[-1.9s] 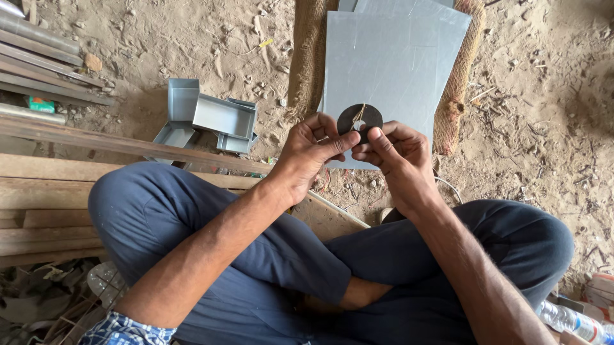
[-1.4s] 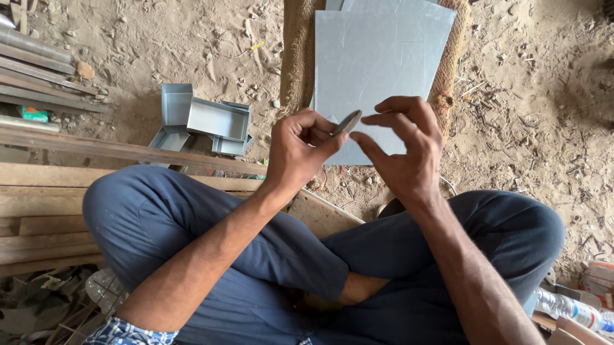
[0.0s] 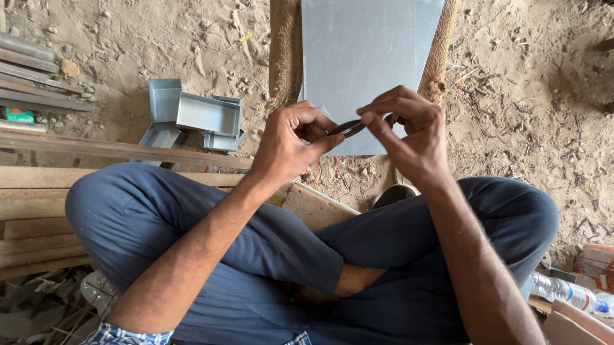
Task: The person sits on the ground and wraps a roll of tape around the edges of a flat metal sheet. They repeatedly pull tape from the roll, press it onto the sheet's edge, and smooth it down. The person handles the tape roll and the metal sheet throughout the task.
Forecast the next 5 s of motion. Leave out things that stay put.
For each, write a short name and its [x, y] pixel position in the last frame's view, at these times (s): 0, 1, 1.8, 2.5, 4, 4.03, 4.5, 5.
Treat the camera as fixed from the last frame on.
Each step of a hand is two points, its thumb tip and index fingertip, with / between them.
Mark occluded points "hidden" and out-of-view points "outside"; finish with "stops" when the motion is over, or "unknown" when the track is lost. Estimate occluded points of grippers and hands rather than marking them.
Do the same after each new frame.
small cutting disc with orange and blue label: [349, 127] [334, 117] [333, 116] [334, 127] [347, 119] [347, 120] [345, 121] [342, 117]
short thin piece of twine: [351, 127] [347, 114] [353, 114] [368, 112] hidden hidden [368, 113] [367, 116]
left hand: [341, 139]/[335, 135] [331, 120]/[329, 116] [332, 118]/[331, 106] [320, 104]/[347, 128] [349, 140]/[352, 94] [350, 142]/[351, 95] [359, 147]/[349, 97] [357, 137]/[343, 90]
right hand: [361, 116]/[362, 115] [370, 110]/[360, 109] [361, 116]/[357, 120] [361, 121]/[365, 123] [379, 116]/[378, 109] [379, 116]/[377, 108] [378, 110]/[379, 108] [376, 113]/[376, 112]

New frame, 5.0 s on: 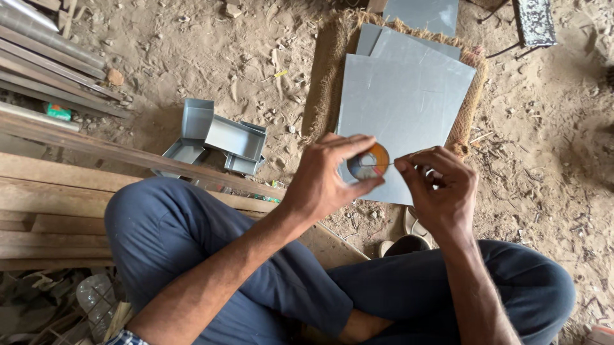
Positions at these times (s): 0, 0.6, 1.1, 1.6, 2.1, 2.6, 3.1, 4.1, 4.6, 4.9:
small cutting disc with orange and blue label: [368, 162] [379, 162] [334, 174] outside outside outside outside [386, 256] [390, 201] [383, 206]
short thin piece of twine: [390, 164] [406, 156] [512, 216] hidden hidden hidden hidden hidden hidden hidden
left hand: [380, 181]/[372, 138] [386, 181]/[379, 140] [352, 191]/[331, 142] outside/[398, 337] outside outside outside [367, 242]/[377, 246] [337, 241]/[335, 201] [338, 245]/[343, 204]
right hand: [400, 162]/[400, 161] [411, 157]/[412, 154] [534, 216]/[525, 219] outside outside outside outside [378, 281]/[385, 233] [379, 195]/[374, 174] [366, 207]/[368, 176]

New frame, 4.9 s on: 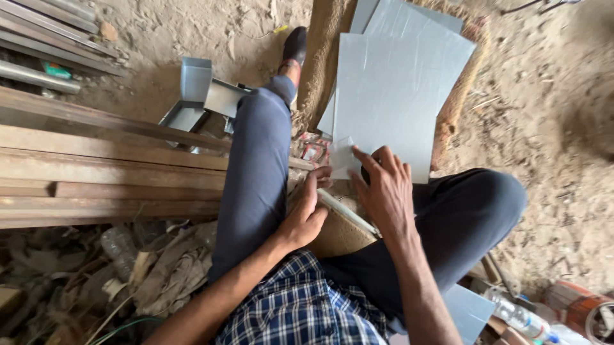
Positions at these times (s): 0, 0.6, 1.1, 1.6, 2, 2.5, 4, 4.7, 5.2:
small cutting disc with orange and blue label: [366, 175] [368, 179] [372, 186] [373, 185] [372, 183] [369, 186] [370, 184] [370, 184] [425, 249]
flat grey metal sheet: [386, 105] [388, 102] [393, 115] [391, 115] [392, 114] [389, 116] [387, 111] [392, 117] [388, 140]
left hand: [321, 208]/[330, 171] [326, 179]/[335, 152] [328, 191]/[330, 153] [328, 193]/[329, 155] [330, 189]/[328, 155] [328, 188]/[326, 152] [322, 190]/[325, 159] [352, 168]/[350, 166] [355, 180]/[354, 174]
right hand: [350, 175]/[356, 147] [347, 181]/[364, 144] [350, 185]/[362, 156] [346, 186]/[363, 156] [346, 186]/[362, 157] [341, 188]/[360, 158] [340, 188]/[357, 159] [346, 190]/[361, 159] [416, 229]/[428, 215]

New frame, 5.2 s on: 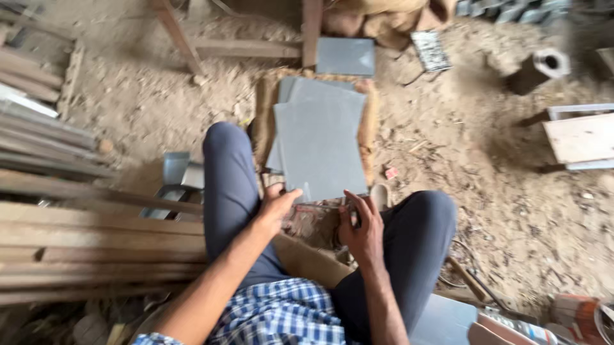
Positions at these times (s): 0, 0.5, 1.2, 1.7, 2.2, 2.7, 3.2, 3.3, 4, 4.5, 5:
small cutting disc with orange and blue label: [354, 217] [331, 194] [292, 177] [299, 177] [308, 181] [322, 200] [333, 215] [329, 210] [322, 193] [309, 193] [265, 136]
flat grey metal sheet: [321, 150] [312, 135] [291, 123] [293, 122] [284, 137] stops
long jute strand: hidden hidden hidden hidden hidden hidden [214, 91] [207, 94] [238, 157] [248, 172] [260, 184]
left hand: [300, 187]/[299, 184] [296, 180]/[297, 175] [286, 178]/[285, 176] [264, 181]/[270, 175] [232, 107]/[236, 106] [270, 103]/[271, 106] [211, 105]/[207, 105] [198, 103]/[198, 106] [237, 164]/[247, 170] [251, 182]/[257, 186] [265, 190]/[261, 203]
right hand: [341, 202]/[346, 187] [318, 185]/[317, 174] [276, 189]/[280, 162] [280, 188]/[286, 164] [296, 171]/[297, 150] [325, 203]/[320, 190] [329, 207]/[324, 196] [325, 199]/[319, 188] [308, 181]/[313, 175] [307, 193]/[308, 180] [266, 140]/[266, 134]

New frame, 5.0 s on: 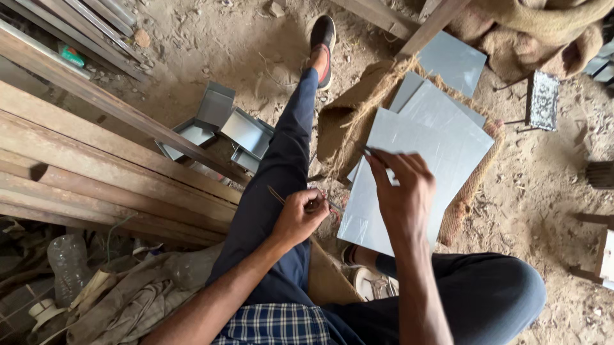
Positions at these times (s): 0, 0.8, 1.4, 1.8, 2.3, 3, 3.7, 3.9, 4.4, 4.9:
small cutting disc with orange and blue label: [371, 156] [348, 145] [483, 205] [532, 252] [474, 234] [471, 229] [455, 204] [452, 204] [388, 206] [394, 205]
flat grey metal sheet: [401, 182] [401, 182] [401, 182] [401, 182] [401, 182] [401, 182] [390, 168] [390, 158] [392, 155] [391, 153]
long jute strand: [324, 194] [311, 160] [320, 164] [333, 159] outside hidden hidden hidden hidden hidden
left hand: [327, 203]/[318, 215] [287, 171]/[292, 179] [296, 189]/[299, 193] [329, 199]/[338, 196] outside [383, 31]/outside [330, 200]/[326, 195] [333, 203]/[323, 186] [320, 189]/[325, 185] [319, 189]/[327, 187]
right hand: [370, 161]/[374, 154] [350, 150]/[351, 146] [483, 212]/[478, 215] [526, 254]/[526, 252] [482, 234]/[488, 241] [480, 233]/[487, 233] [466, 203]/[476, 185] [464, 203]/[472, 183] [405, 206]/[397, 185] [349, 217]/[361, 189]

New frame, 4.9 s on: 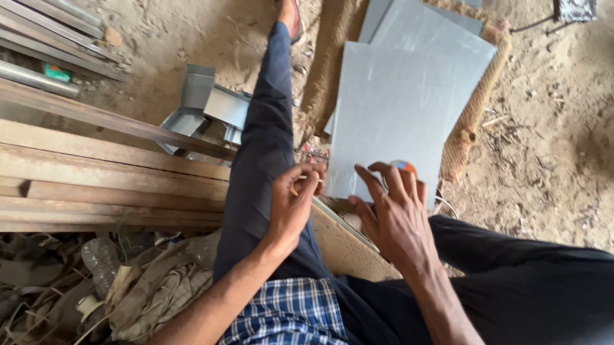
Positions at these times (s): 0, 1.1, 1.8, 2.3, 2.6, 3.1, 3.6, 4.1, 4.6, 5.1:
left hand: [319, 173]/[327, 170] [322, 171]/[333, 173] [312, 167]/[320, 169] [318, 173]/[322, 166] [315, 176]/[320, 169] [312, 182]/[330, 173] [317, 176]/[332, 167] [321, 178]/[333, 172] [326, 188]/[333, 170] [341, 195]/[326, 160]
right hand: [352, 199]/[362, 168] [337, 207]/[346, 172] [343, 224]/[366, 170] [341, 208]/[357, 167] [344, 207]/[358, 173] [376, 191]/[398, 161] [368, 204]/[396, 161] [352, 204]/[376, 158] [367, 211]/[405, 157] [383, 210]/[421, 155]

